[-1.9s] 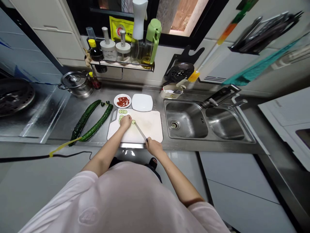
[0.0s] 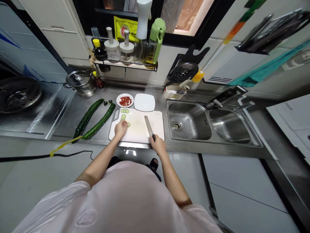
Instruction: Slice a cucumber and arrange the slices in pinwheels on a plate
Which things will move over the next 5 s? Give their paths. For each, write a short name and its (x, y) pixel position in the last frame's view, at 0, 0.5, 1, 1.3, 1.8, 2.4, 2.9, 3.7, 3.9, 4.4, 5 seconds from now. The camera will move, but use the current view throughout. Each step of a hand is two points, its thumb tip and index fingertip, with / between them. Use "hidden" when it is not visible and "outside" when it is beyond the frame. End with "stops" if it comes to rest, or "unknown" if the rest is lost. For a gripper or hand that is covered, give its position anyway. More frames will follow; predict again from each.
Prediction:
kitchen knife with black handle: (150, 129) (149, 129) (149, 128) (149, 129) (149, 129) (145, 133) stops
round cucumber slice: (128, 124) (122, 122) (122, 122) (122, 122) (122, 122) hidden hidden hidden hidden hidden hidden
round cucumber slice: (127, 111) (127, 111) (127, 111) (128, 112) (136, 122) stops
left hand: (127, 124)/(127, 123) (121, 124)/(121, 122) (126, 114)/(126, 110) (127, 113)/(127, 111) (134, 121)/(136, 120) stops
right hand: (151, 137)/(153, 139) (150, 137)/(153, 138) (150, 136)/(152, 138) (150, 136)/(152, 138) (150, 136)/(152, 138) (148, 141)/(150, 142) (147, 143)/(149, 143) stops

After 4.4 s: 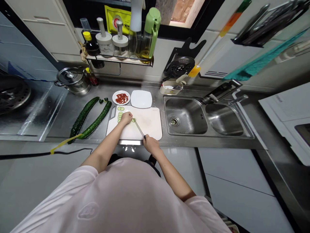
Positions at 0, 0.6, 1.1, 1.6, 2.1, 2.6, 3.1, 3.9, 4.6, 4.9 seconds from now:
kitchen knife with black handle: (141, 132) (141, 132) (141, 131) (141, 132) (142, 133) (141, 131) (142, 131) (143, 133) (148, 126) (148, 126)
right hand: (144, 139)/(146, 139) (144, 140)/(146, 140) (144, 139)/(146, 140) (144, 138)/(145, 140) (145, 142)/(147, 143) (144, 138)/(146, 139) (144, 138)/(146, 138) (145, 142)/(148, 143) (148, 135)/(151, 137) (148, 134)/(151, 136)

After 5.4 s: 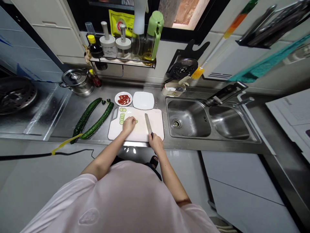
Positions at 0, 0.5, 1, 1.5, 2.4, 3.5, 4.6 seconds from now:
kitchen knife with black handle: (149, 127) (149, 127) (149, 127) (149, 127) (149, 127) (149, 127) (141, 131)
round cucumber slice: (136, 122) (126, 124) (122, 125) (122, 125) hidden hidden hidden
round cucumber slice: (124, 110) (124, 110) (124, 110) (124, 110) (126, 111) (134, 119) (133, 119)
left hand: (135, 121)/(135, 121) (124, 124)/(124, 123) (119, 125)/(120, 124) (120, 118)/(120, 117) (124, 111)/(125, 110) (133, 116)/(135, 116) (132, 117)/(133, 115)
right hand: (150, 134)/(152, 137) (149, 134)/(152, 137) (149, 134)/(152, 137) (149, 134)/(152, 137) (149, 134)/(152, 137) (150, 134)/(152, 137) (144, 138)/(146, 140)

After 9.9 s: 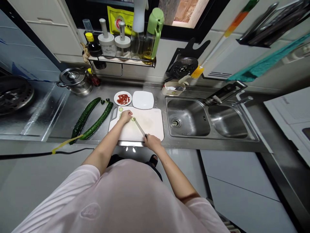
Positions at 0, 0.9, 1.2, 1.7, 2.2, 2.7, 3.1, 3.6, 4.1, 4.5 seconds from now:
kitchen knife with black handle: (142, 131) (144, 133) (146, 131) (148, 130) (149, 128) (149, 128) (149, 128) (149, 127) (149, 127) (145, 129)
round cucumber slice: (133, 119) (134, 119) (133, 118) (134, 119) (124, 127) (121, 127) (121, 127) (121, 127) hidden hidden
round cucumber slice: (121, 109) (121, 109) (121, 109) (121, 109) (121, 109) (121, 109) (121, 109) (121, 109) (133, 118) (134, 121)
left hand: (131, 117)/(132, 115) (132, 119)/(133, 116) (133, 119)/(134, 117) (132, 118)/(133, 118) (123, 127)/(123, 126) (119, 127)/(119, 126) (120, 113)/(119, 110) (120, 111)/(120, 108) (131, 117)/(132, 116) (133, 119)/(134, 118)
right hand: (144, 137)/(147, 139) (147, 142)/(149, 144) (148, 140)/(151, 142) (149, 137)/(153, 140) (150, 136)/(153, 138) (150, 135)/(153, 138) (150, 135)/(152, 138) (150, 134)/(152, 137) (150, 134)/(152, 137) (147, 137)/(151, 139)

